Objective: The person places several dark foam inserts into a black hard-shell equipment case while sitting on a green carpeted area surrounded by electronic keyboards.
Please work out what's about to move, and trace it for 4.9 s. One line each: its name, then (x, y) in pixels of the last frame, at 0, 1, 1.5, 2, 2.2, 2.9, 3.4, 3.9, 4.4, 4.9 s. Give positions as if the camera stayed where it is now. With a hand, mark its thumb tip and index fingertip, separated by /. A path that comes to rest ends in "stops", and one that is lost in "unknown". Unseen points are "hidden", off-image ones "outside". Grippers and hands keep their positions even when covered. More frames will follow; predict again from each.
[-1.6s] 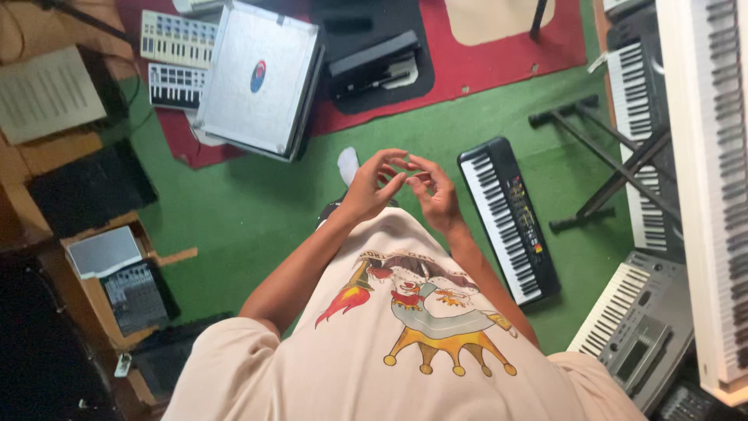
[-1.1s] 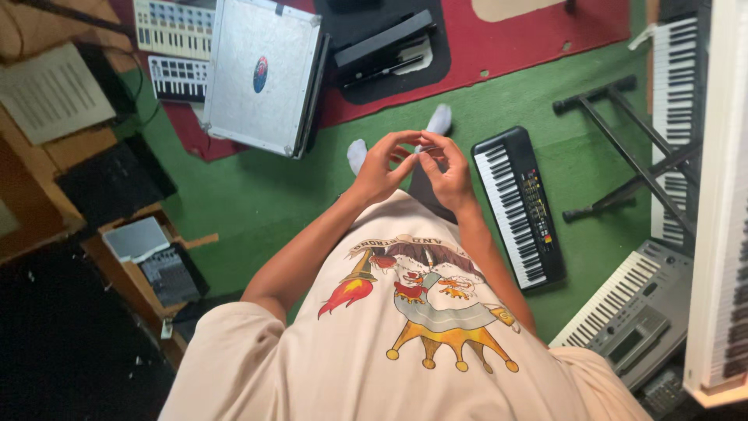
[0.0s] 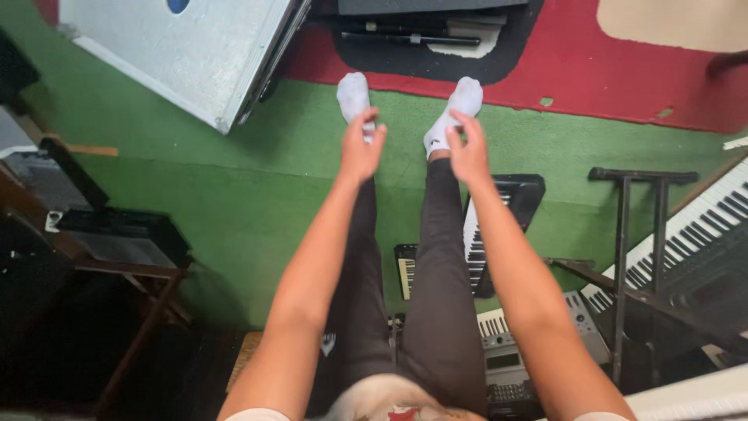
long dark grey slotted foam insert: (430, 5) (428, 18) (425, 29) (438, 57) (444, 70) (545, 401) outside outside outside outside
left hand: (383, 127)/(374, 110) (362, 47)/(342, 33) (348, 56)/(335, 39) unknown
right hand: (450, 131)/(452, 114) (501, 46)/(524, 31) (503, 50)/(511, 47) unknown

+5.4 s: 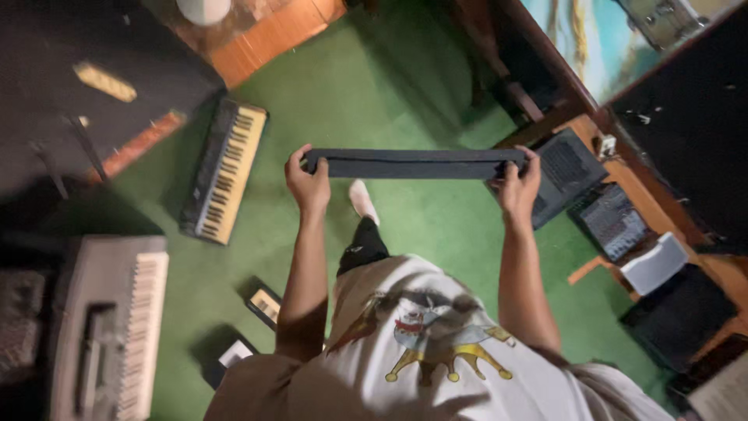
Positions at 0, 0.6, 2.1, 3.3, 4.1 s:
long dark grey slotted foam insert: (415, 164) outside outside outside outside
left hand: (321, 162)/(308, 150) outside outside outside outside
right hand: (509, 167)/(514, 153) (473, 28)/(481, 14) outside outside outside

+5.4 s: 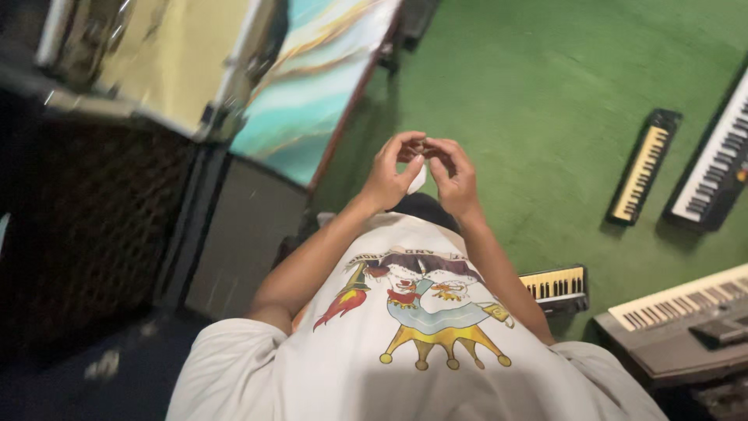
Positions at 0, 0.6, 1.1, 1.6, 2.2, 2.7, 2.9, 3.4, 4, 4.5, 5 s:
left hand: (420, 159)/(420, 137) (563, 86)/(570, 70) outside outside outside outside outside outside outside outside outside
right hand: (432, 160)/(429, 143) (565, 98)/(575, 76) outside outside outside outside outside outside outside outside outside

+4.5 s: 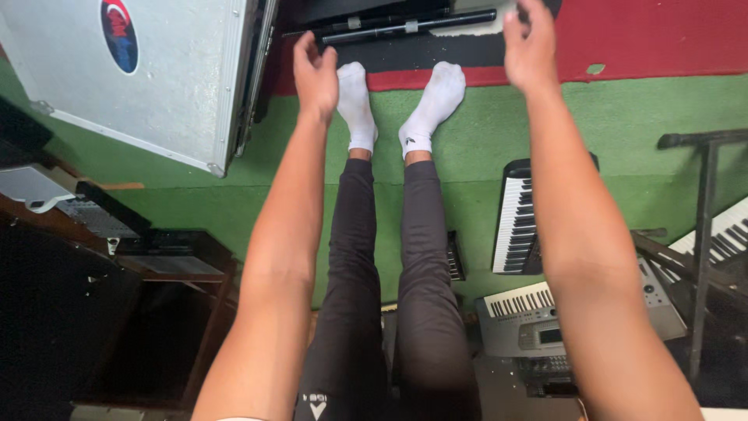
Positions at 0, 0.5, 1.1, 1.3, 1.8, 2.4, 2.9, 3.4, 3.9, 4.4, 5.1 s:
long black slotted foam insert: hidden hidden (407, 81) (423, 133) (496, 337) outside outside outside outside outside outside
left hand: (330, 53)/(311, 36) (329, 29)/(309, 9) (306, 87)/(286, 85) (306, 126)/(305, 114) (330, 315)/(309, 272) outside outside outside outside outside outside
right hand: (513, 18)/(521, 4) (514, 1)/(524, 3) (519, 77)/(519, 66) (545, 116)/(546, 104) (695, 317)/(744, 312) outside outside outside outside outside outside

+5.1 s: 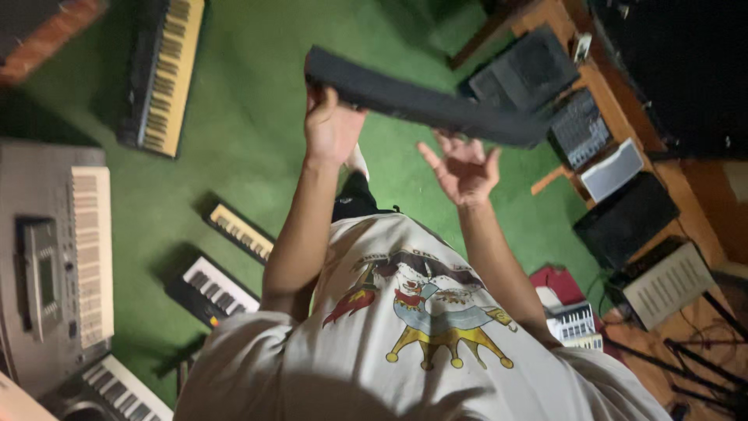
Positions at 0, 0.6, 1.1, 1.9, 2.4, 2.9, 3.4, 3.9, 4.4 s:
long black slotted foam insert: (425, 104) outside outside outside outside outside outside outside outside
left hand: (325, 86)/(317, 55) outside outside outside outside outside outside outside outside
right hand: (497, 145)/(472, 133) (434, 4)/outside outside outside outside outside outside outside outside

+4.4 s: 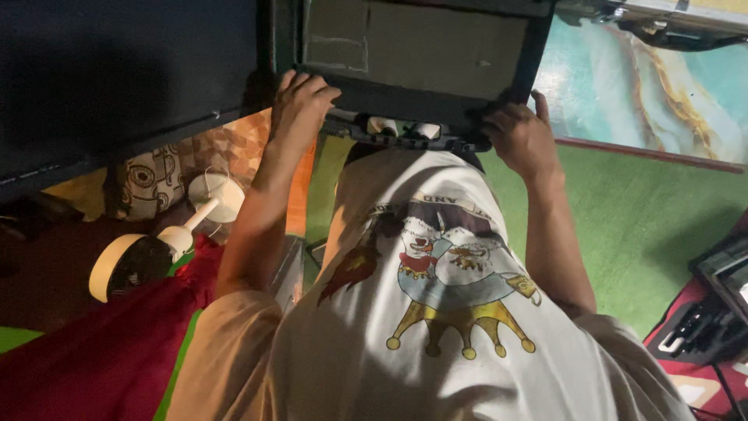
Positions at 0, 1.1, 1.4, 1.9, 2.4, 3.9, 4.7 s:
long black slotted foam insert: (411, 104) (407, 87) (407, 62) (421, 33) (422, 22) (454, 55) hidden
left hand: (331, 104)/(337, 94) (330, 81)/(338, 71) (335, 51)/(341, 42) (339, 29)/(344, 19) (339, 16)/(344, 2) (526, 197)/(556, 174) (644, 336)/(671, 338)
right hand: (488, 130)/(488, 122) (488, 110)/(505, 90) (472, 111)/(488, 81) (515, 54)/(514, 39) (521, 49)/(520, 36) (529, 205)/(550, 189) (627, 329)/(648, 331)

